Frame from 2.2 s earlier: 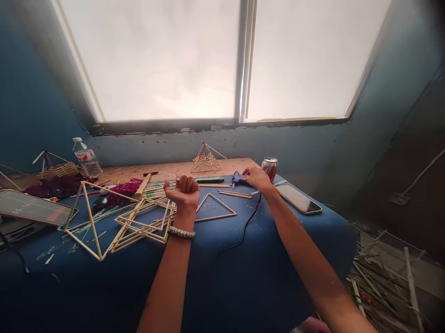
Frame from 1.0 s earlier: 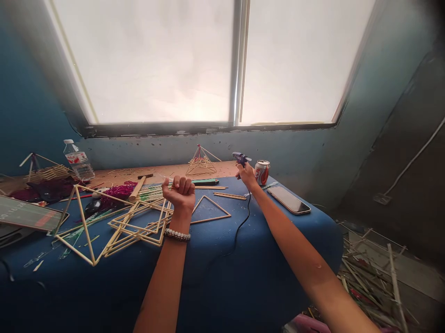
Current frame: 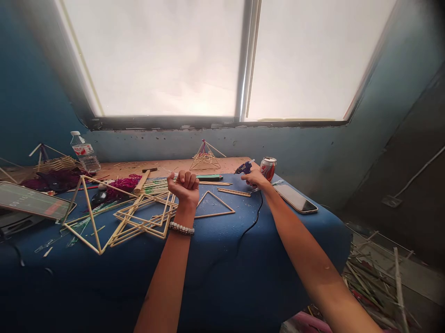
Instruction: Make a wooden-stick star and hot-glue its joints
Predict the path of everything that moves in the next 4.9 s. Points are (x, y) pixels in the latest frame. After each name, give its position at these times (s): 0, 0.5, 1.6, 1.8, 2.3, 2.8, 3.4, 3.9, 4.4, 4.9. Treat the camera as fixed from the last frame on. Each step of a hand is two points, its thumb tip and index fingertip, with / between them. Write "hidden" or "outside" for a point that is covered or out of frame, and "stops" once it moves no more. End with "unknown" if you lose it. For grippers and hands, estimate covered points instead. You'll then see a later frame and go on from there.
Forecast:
blue hot glue gun: (245, 168) (244, 170) (247, 171) (248, 169) (246, 174) (244, 178) (247, 181) stops
left hand: (174, 169)/(180, 183) (175, 170)/(180, 183) (175, 169)/(181, 182) (174, 169)/(181, 182) (176, 171)/(181, 181) (177, 171)/(181, 182) (183, 171)/(184, 181) (184, 168)/(187, 179) (198, 166)/(205, 176) (223, 211)/(228, 209)
right hand: (241, 180)/(245, 180) (243, 184)/(246, 182) (250, 182)/(251, 178) (250, 180)/(253, 176) (250, 183)/(252, 171) (250, 172)/(250, 170) (213, 197)/(215, 195) (216, 192)/(216, 194) (216, 192)/(219, 196) (239, 161)/(235, 167)

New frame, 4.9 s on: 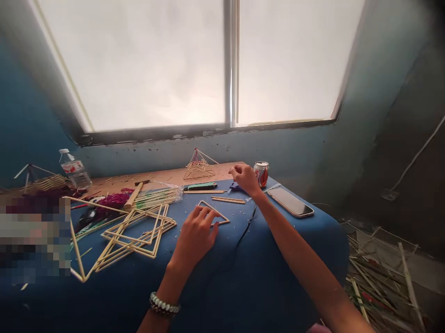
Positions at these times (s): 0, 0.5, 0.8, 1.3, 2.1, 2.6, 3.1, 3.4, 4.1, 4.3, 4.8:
green utility knife: (200, 186) (190, 188) (201, 177) (252, 217) (258, 217) (254, 220) (253, 220) (258, 222) (257, 218) (231, 227) (202, 239)
left hand: (215, 223)/(221, 220) (205, 225)/(217, 223) (205, 227)/(216, 223) (211, 224)/(215, 224) (217, 222)/(218, 219) (218, 223)/(219, 225) (219, 223)/(219, 225) (219, 223)/(218, 224) (207, 217)/(210, 216) (176, 211)/(179, 210) (175, 221)/(176, 223)
right hand: (229, 169)/(227, 175) (197, 190)/(200, 188) (209, 178)/(211, 175) (265, 227)/(254, 215) (262, 223)/(253, 217) (258, 224)/(250, 216) (258, 225)/(251, 216) (262, 226)/(255, 218) (265, 222)/(258, 212) (240, 231)/(233, 222) (209, 243)/(213, 234)

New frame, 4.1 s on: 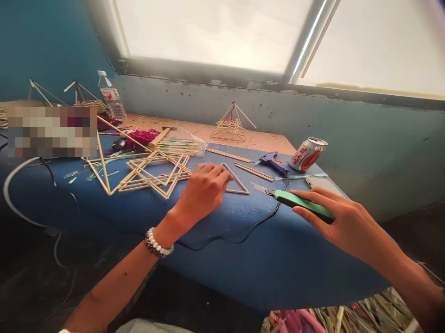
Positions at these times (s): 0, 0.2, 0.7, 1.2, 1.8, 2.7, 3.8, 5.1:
green utility knife: (295, 201) (259, 199) (220, 198) (220, 198) (223, 203) (216, 198) (230, 200) (281, 217)
left hand: (226, 178)/(229, 178) (194, 161)/(198, 160) (191, 170)/(192, 173) (197, 217)/(206, 211) (193, 221)/(205, 213) stops
right hand: (297, 207)/(290, 193) (261, 205)/(254, 194) (221, 204)/(227, 197) (220, 205)/(227, 199) (222, 208)/(231, 200) (215, 203)/(223, 196) (226, 205)/(235, 198) (278, 222)/(288, 215)

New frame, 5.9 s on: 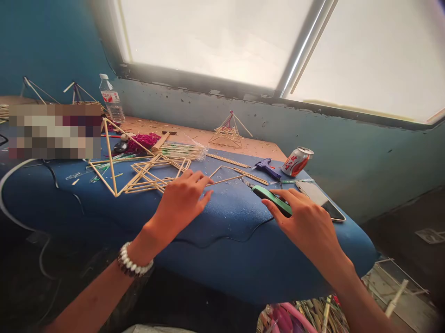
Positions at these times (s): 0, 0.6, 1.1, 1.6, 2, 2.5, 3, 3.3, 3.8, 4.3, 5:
small wooden-stick triangle: (221, 177) (218, 172) (221, 169) (225, 167) (207, 146) (210, 131) (260, 123) (256, 128) (254, 130) (241, 131) (232, 129)
green utility knife: (268, 196) (265, 188) (230, 201) (231, 199) (237, 195) (223, 170) (236, 174) stops
left hand: (209, 192)/(211, 186) (216, 182)/(214, 180) (212, 177)/(210, 177) (212, 175)/(210, 176) (200, 164)/(196, 164) (215, 150)/(209, 155) (251, 135)/(244, 133) (239, 135)/(231, 128) (238, 132)/(231, 133) (252, 150)/(251, 154) (245, 144)/(242, 149)
right hand: (265, 201)/(270, 193) (262, 191)/(267, 184) (229, 207)/(233, 201) (230, 204)/(236, 202) (236, 196)/(241, 193) (226, 163)/(224, 165) (279, 125)/(265, 135) (279, 129)/(268, 136) (280, 129)/(266, 135) (266, 132)/(255, 138) (249, 152)/(244, 152)

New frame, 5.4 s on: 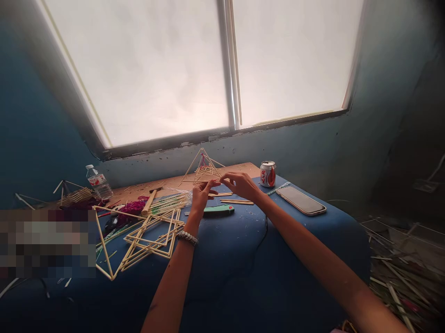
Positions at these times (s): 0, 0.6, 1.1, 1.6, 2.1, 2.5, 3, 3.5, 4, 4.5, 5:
small wooden-stick triangle: (203, 171) (201, 171) (197, 170) (195, 187) (231, 180) (232, 172) (227, 170) (227, 171) (226, 171) (225, 171) (224, 174)
left hand: (215, 178)/(218, 181) (215, 177)/(217, 179) (210, 176)/(213, 178) (213, 177)/(215, 180) (221, 183)/(226, 188) (215, 179)/(219, 181) (213, 180)/(214, 183) (208, 178)/(212, 179) (210, 180)/(213, 183) (212, 181)/(215, 185) (212, 182)/(211, 188)
right hand: (222, 181)/(220, 184) (226, 178)/(224, 178) (235, 168)/(234, 174) (223, 185)/(220, 183) (230, 171)/(229, 162) (241, 163)/(241, 178) (235, 167)/(236, 179) (233, 165)/(235, 180) (232, 167)/(238, 181) (233, 168)/(239, 181) (229, 168)/(236, 183)

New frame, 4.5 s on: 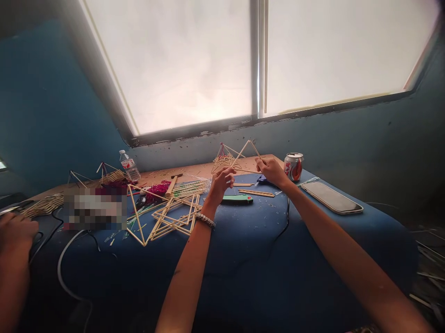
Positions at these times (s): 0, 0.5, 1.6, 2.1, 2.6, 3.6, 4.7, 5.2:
small wooden-stick triangle: (247, 160) (245, 163) (245, 160) (250, 158) (249, 159) (232, 187) (217, 183) (221, 186)
left hand: (233, 169)/(235, 173) (232, 170)/(231, 176) (225, 171)/(225, 175) (230, 166)/(232, 170) (235, 169)/(232, 169) (238, 171)/(243, 171) (239, 173)/(243, 176) (240, 173)/(243, 172)
right hand: (255, 157)/(260, 172) (251, 157)/(257, 173) (256, 155)/(259, 169) (261, 152)/(261, 167) (260, 154)/(261, 168) (236, 171)/(238, 171) (237, 173)/(240, 174) (240, 172)/(240, 174)

